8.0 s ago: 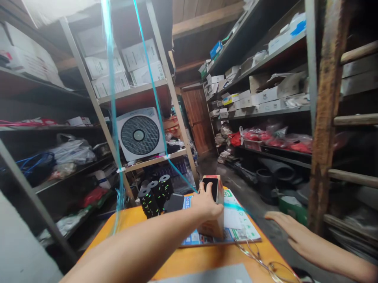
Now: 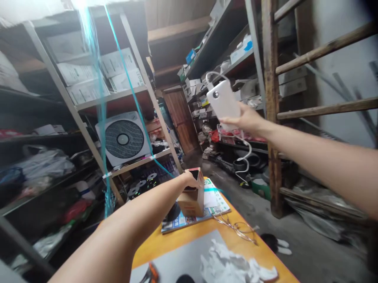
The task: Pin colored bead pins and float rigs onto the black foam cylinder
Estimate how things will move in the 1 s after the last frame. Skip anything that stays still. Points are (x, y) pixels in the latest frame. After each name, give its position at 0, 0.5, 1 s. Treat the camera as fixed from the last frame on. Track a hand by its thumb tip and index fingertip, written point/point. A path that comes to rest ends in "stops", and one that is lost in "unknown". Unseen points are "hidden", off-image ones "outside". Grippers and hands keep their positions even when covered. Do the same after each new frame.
smartphone with black screen: (194, 175) (170, 186) (143, 225)
white power bank with cable: (224, 105) (187, 153) (187, 186)
left hand: (198, 180)/(193, 176) (174, 189)/(170, 183) (142, 226)/(140, 211)
right hand: (223, 110)/(222, 107) (186, 156)/(186, 152) (185, 183)/(181, 178)

